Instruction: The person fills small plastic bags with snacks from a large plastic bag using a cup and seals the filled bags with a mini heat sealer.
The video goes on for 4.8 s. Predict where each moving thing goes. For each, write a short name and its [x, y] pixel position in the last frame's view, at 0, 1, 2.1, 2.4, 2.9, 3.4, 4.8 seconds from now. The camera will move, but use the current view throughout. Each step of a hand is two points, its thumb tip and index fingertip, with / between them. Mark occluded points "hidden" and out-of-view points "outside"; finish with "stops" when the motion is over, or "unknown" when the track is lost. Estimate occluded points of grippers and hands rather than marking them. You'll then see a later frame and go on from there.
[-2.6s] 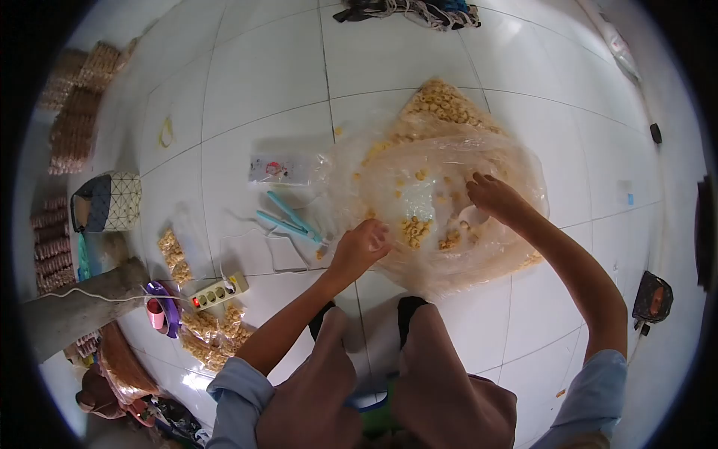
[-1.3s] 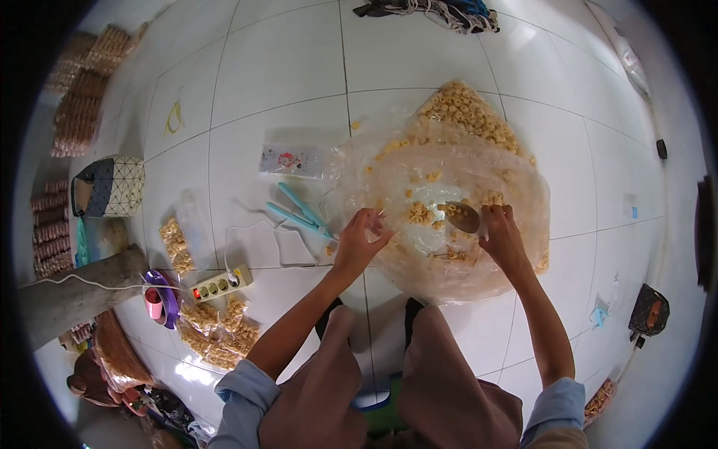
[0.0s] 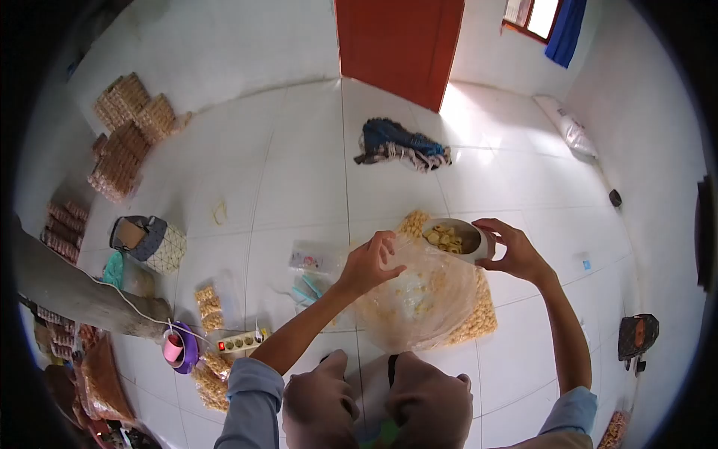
white scoop cup: [458, 240] [426, 228] [407, 258] [404, 266] [388, 290] [428, 244] [418, 287]
small clear plastic snack bag: [389, 254] [392, 242] [371, 267] [369, 269] [367, 271] [384, 258] [396, 260]
left hand: [403, 270]/[393, 239] [399, 260]/[386, 232] [379, 272]/[372, 259] [377, 272]/[369, 260] [376, 275]/[367, 261] [393, 268]/[388, 245] [406, 271]/[399, 244]
right hand: [477, 264]/[472, 222] [459, 238]/[438, 208] [409, 269]/[413, 252] [407, 277]/[408, 260] [395, 301]/[389, 280] [447, 262]/[445, 233] [424, 301]/[427, 281]

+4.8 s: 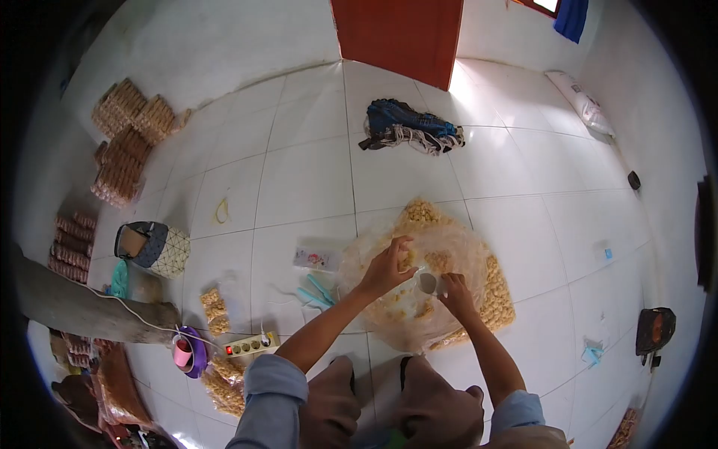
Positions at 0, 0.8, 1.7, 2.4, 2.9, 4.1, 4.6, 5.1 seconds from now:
white scoop cup: [432, 284] [410, 316] [411, 280] [391, 295] [419, 282] [438, 253] [441, 262] [420, 264]
small clear plastic snack bag: [405, 258] [424, 249] [376, 263] [352, 277] [359, 271] [379, 257] [380, 267] [372, 265]
left hand: [417, 271]/[408, 239] [427, 260]/[418, 228] [391, 271]/[377, 255] [362, 279]/[353, 267] [371, 277]/[363, 262] [388, 265]/[378, 256] [391, 273]/[384, 266] [383, 270]/[377, 260]
right hand: [439, 298]/[442, 275] [453, 239]/[457, 235] [422, 293]/[423, 268] [396, 294]/[381, 279] [430, 290]/[422, 264] [449, 269]/[450, 245] [432, 276]/[451, 260] [423, 272]/[425, 252]

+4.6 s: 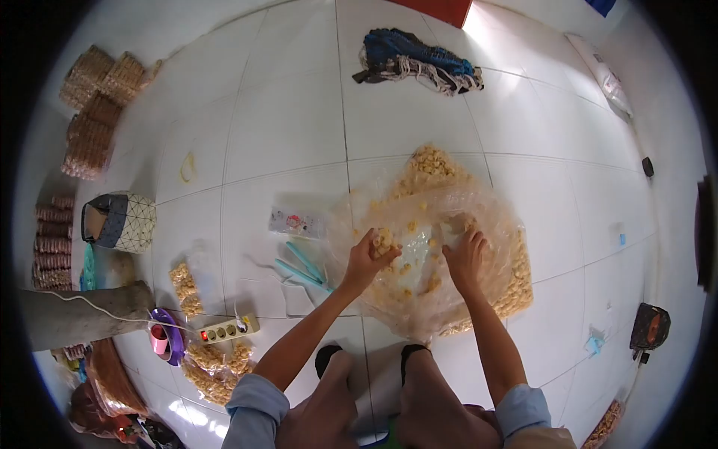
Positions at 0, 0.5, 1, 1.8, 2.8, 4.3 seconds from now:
white scoop cup: [455, 229] [430, 231] [486, 217] [437, 248] hidden [424, 245]
small clear plastic snack bag: [383, 241] [371, 238] [409, 237] [402, 242] [424, 255] outside
left hand: [398, 251]/[387, 239] [386, 246]/[378, 230] [421, 253]/[405, 223] [415, 260]/[400, 238] [419, 243]/[414, 242] outside
right hand: [446, 249]/[470, 231] [435, 244]/[440, 219] [513, 249]/[522, 199] [446, 272]/[456, 242] [432, 238]/[437, 229] outside/[559, 444]

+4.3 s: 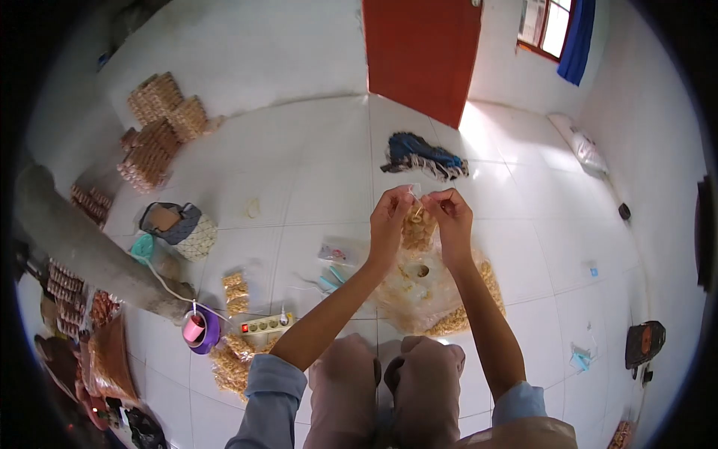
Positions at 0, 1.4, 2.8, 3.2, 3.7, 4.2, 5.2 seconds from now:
small clear plastic snack bag: [417, 224] [314, 289] [307, 303] [312, 305] stops
left hand: [408, 193]/[411, 195] [315, 285]/[311, 280] [308, 298]/[308, 296] [315, 301]/[315, 298] stops
right hand: [426, 197]/[430, 198] [315, 273]/[316, 273] [343, 293]/[345, 288] [334, 297]/[337, 292] stops

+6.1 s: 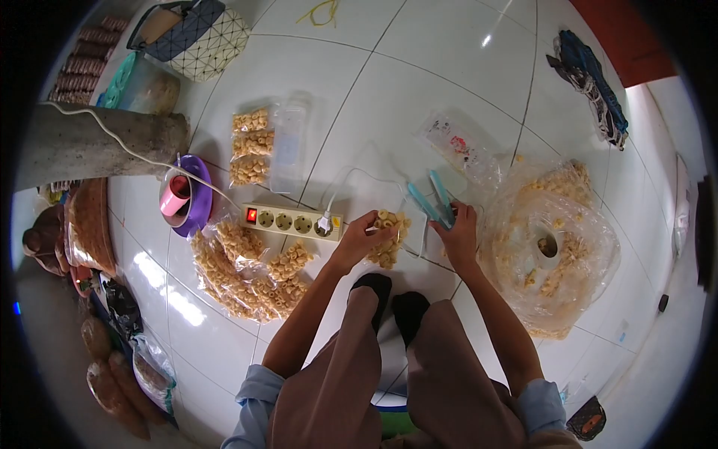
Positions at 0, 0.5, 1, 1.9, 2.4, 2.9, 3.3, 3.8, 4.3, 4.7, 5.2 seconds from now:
small clear plastic snack bag: [387, 237] [325, 238] [225, 263] hidden hidden hidden hidden hidden hidden hidden hidden
small clear plastic bag: hidden hidden hidden hidden hidden hidden [485, 174] [481, 173] [479, 169] [501, 173] [504, 179]
left hand: [396, 228]/[393, 222] [316, 241]/[306, 219] [235, 285]/[221, 282] [346, 313]/[342, 305] [437, 262]/[438, 254] [472, 200]/[476, 173] [471, 187]/[476, 164] [466, 182]/[472, 155] [464, 188]/[474, 160] [466, 190]/[471, 162] [501, 179]/[490, 166]
right hand: [433, 222]/[452, 203] [329, 256]/[338, 227] [249, 285]/[242, 260] [508, 327]/[502, 320] [505, 271]/[505, 258] [511, 203]/[517, 186] [493, 180]/[489, 166] [476, 174]/[484, 159] [478, 169]/[482, 165] [514, 174]/[517, 173] [512, 186]/[515, 185]

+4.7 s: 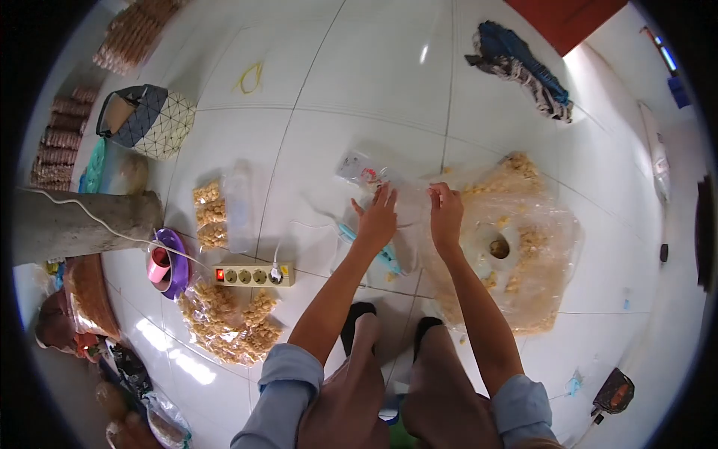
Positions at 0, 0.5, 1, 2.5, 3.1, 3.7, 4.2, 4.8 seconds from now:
small clear plastic bag: [417, 193] [421, 198] [438, 205] [570, 393] [526, 415] [534, 418] [528, 337] [474, 236]
left hand: [394, 216]/[394, 189] [419, 199]/[409, 188] [427, 192]/[427, 185] [557, 400]/[545, 389] [501, 414]/[480, 402] [514, 421]/[614, 428] [522, 344]/[546, 313] [481, 246]/[478, 228]
right hand: [431, 190]/[434, 188] [431, 202]/[435, 200] [428, 225]/[450, 198] [612, 375]/[614, 369] [602, 402]/[607, 363] [566, 400]/[566, 363] [662, 335]/[666, 318] [492, 266]/[510, 244]

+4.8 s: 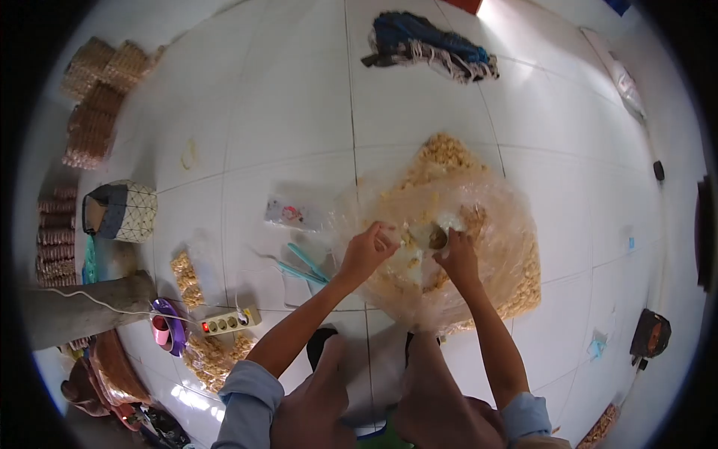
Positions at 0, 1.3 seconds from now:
white scoop cup: [440, 239] [442, 208]
small clear plastic bag: [388, 241] [380, 225]
left hand: [398, 249]/[392, 231] [390, 233]/[374, 202]
right hand: [435, 261]/[449, 232] [451, 217]/[448, 198]

